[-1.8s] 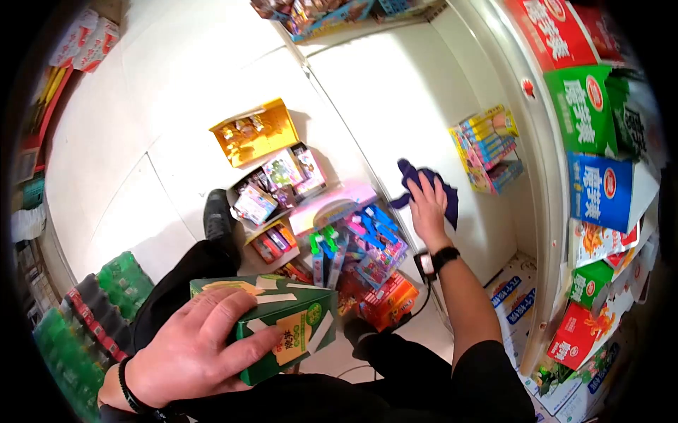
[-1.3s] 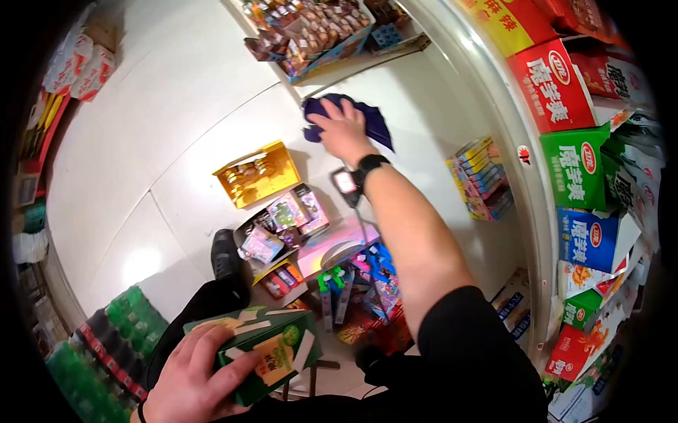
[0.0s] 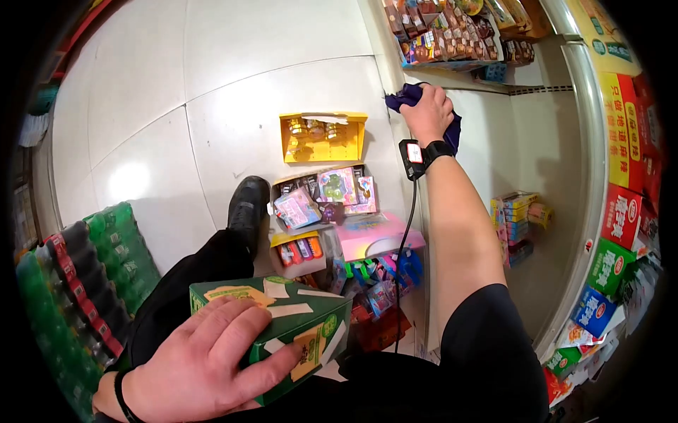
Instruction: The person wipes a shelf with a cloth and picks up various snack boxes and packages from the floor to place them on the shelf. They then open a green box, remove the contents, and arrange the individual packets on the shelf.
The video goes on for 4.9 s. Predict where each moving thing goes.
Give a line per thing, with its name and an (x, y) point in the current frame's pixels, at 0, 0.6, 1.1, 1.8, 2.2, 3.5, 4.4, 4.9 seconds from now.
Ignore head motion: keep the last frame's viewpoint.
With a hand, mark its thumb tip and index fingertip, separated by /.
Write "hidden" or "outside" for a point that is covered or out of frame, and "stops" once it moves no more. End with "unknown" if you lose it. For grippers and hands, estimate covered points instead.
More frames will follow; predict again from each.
dark purple cloth: (422, 106) (438, 199) (445, 256) (437, 332) (434, 342) (452, 328) (454, 333) (456, 291)
green snack box: (286, 330) (347, 361) (366, 370) (363, 372) (358, 374) (344, 378) (366, 366) (345, 390)
left hand: (262, 393)/(293, 351) (313, 390)/(354, 364) (329, 387)/(375, 366) (330, 385)/(371, 369) (323, 388)/(362, 372) (310, 391)/(350, 375) (325, 386)/(371, 367) (305, 403)/(350, 390)
right hand: (406, 106)/(423, 87) (426, 216)/(433, 188) (430, 269)/(442, 247) (426, 339)/(442, 326) (432, 351)/(443, 339) (438, 327)/(452, 324) (450, 333)/(464, 327) (440, 306)/(451, 295)

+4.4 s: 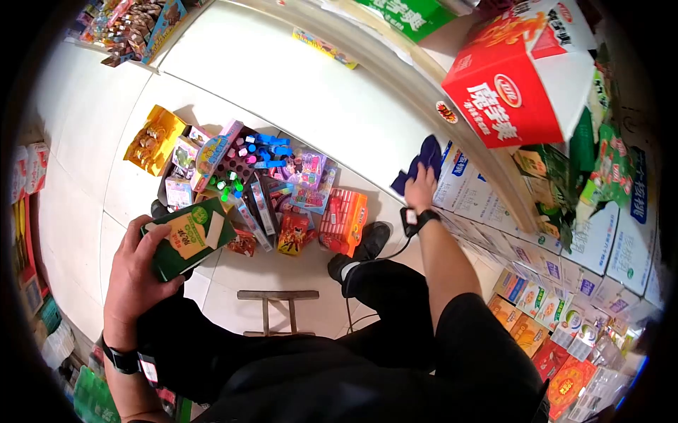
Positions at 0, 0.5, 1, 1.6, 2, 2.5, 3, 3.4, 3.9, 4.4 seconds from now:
dark purple cloth: (421, 165) (355, 123) (357, 175) (341, 66) (266, 105) (365, 176) (404, 221) (392, 119) (303, 54) (247, 78)
green snack box: (189, 237) (168, 266) (150, 267) (155, 260) (154, 238) (167, 252) (174, 262) (162, 267) (135, 246) (114, 227)
left hand: (171, 277)/(163, 226) (159, 301)/(149, 255) (147, 304)/(131, 258) (147, 304)/(133, 256) (147, 284)/(137, 235) (160, 289)/(153, 243) (163, 296)/(153, 250) (155, 299)/(144, 253) (133, 288)/(124, 237) (111, 270)/(102, 223)
right hand: (415, 168)/(426, 152) (349, 149)/(348, 130) (351, 166)/(338, 165) (332, 82)/(335, 62) (262, 99)/(244, 94) (367, 176)/(352, 173) (408, 224)/(395, 216) (393, 116)/(394, 96) (285, 66)/(279, 49) (237, 67)/(220, 61)

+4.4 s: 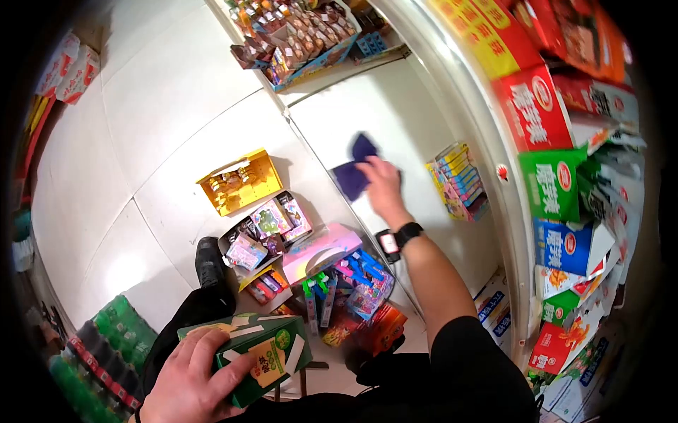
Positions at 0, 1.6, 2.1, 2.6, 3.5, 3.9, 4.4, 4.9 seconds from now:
dark purple cloth: (356, 169) (410, 241) (424, 286) (439, 345) hidden hidden hidden hidden
green snack box: (258, 355) (315, 368) (323, 408) outside outside outside outside outside
left hand: (243, 393)/(250, 355) (298, 387)/(310, 352) unknown
right hand: (373, 175)/(359, 156) (413, 265)/(413, 251) unknown

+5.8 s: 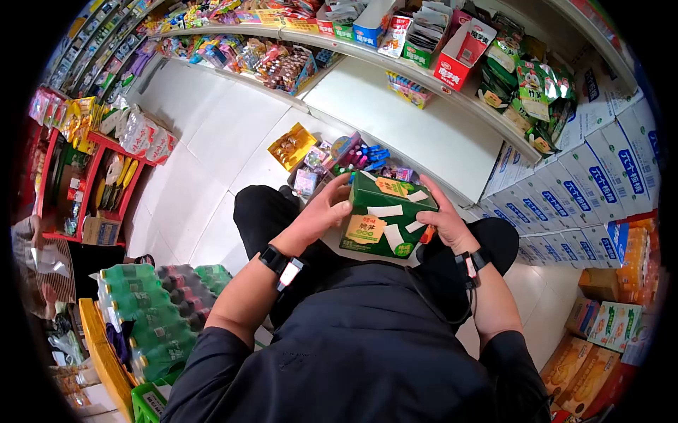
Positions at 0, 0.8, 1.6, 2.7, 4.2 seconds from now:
green snack box: (386, 215) (392, 192) (381, 176) (400, 145) (407, 158)
left hand: (351, 201)/(348, 175) (358, 201)/(347, 169) (354, 163)/(358, 155) (365, 133)/(378, 130) (391, 135)/(381, 135)
right hand: (416, 215)/(418, 173) (429, 178)/(418, 169) (416, 171)/(416, 169) (445, 168)/(432, 153) (426, 154)/(421, 144)

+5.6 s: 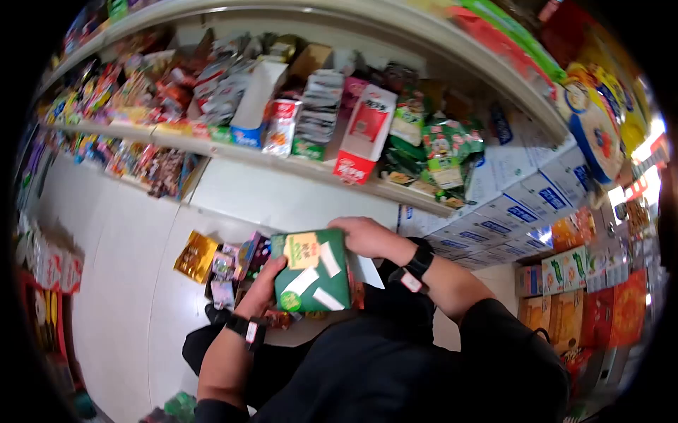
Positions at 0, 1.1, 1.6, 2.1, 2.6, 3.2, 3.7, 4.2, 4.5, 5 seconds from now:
green snack box: (311, 270) (232, 239) (256, 262) (265, 272) (277, 258) (294, 276) (334, 300) (345, 302) (342, 303) (333, 305)
left hand: (284, 255)/(301, 253) (189, 247)/(222, 223) (194, 252)/(230, 235) (207, 256)/(241, 243) (222, 256)/(252, 242) (254, 273)/(279, 251) (312, 307)/(309, 253) (340, 290)/(328, 253) (333, 289)/(328, 254) (335, 296)/(326, 255)
right hand: (347, 237)/(330, 225) (344, 226)/(336, 220) (305, 237)/(298, 201) (318, 255)/(303, 203) (384, 269)/(372, 247) (314, 260)/(310, 213) (334, 299)/(313, 272) (342, 286)/(344, 280) (343, 288)/(349, 277) (340, 287)/(323, 269)

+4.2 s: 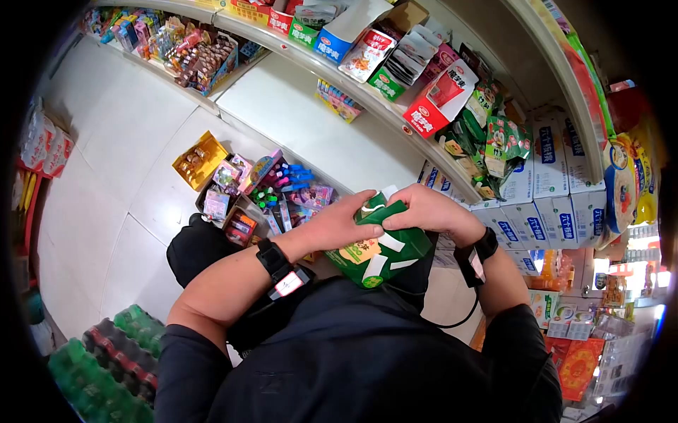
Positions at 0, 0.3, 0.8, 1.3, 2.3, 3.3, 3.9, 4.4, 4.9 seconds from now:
green snack box: (378, 243) (377, 243) (365, 243) (370, 247) (362, 246) (374, 246) (373, 239) (371, 242) (366, 230)
green cardboard box flap: (381, 214) (383, 213) (370, 216) (371, 220) (368, 216) (385, 221) (393, 222) (395, 229) (433, 248)
left hand: (378, 229)/(370, 189) (373, 225)/(373, 189) (371, 233)/(370, 190) (371, 235)/(377, 196) (370, 238)/(369, 196) (372, 229)/(381, 206) (375, 233)/(379, 197) (374, 238)/(385, 204) (363, 220)/(368, 188)
right hand: (388, 223)/(387, 219) (388, 226)/(393, 218) (383, 224)/(372, 200) (385, 221)/(374, 207) (368, 227)/(373, 203) (382, 229)/(379, 215) (404, 236)/(393, 217) (406, 241)/(399, 228) (429, 245)/(426, 235)

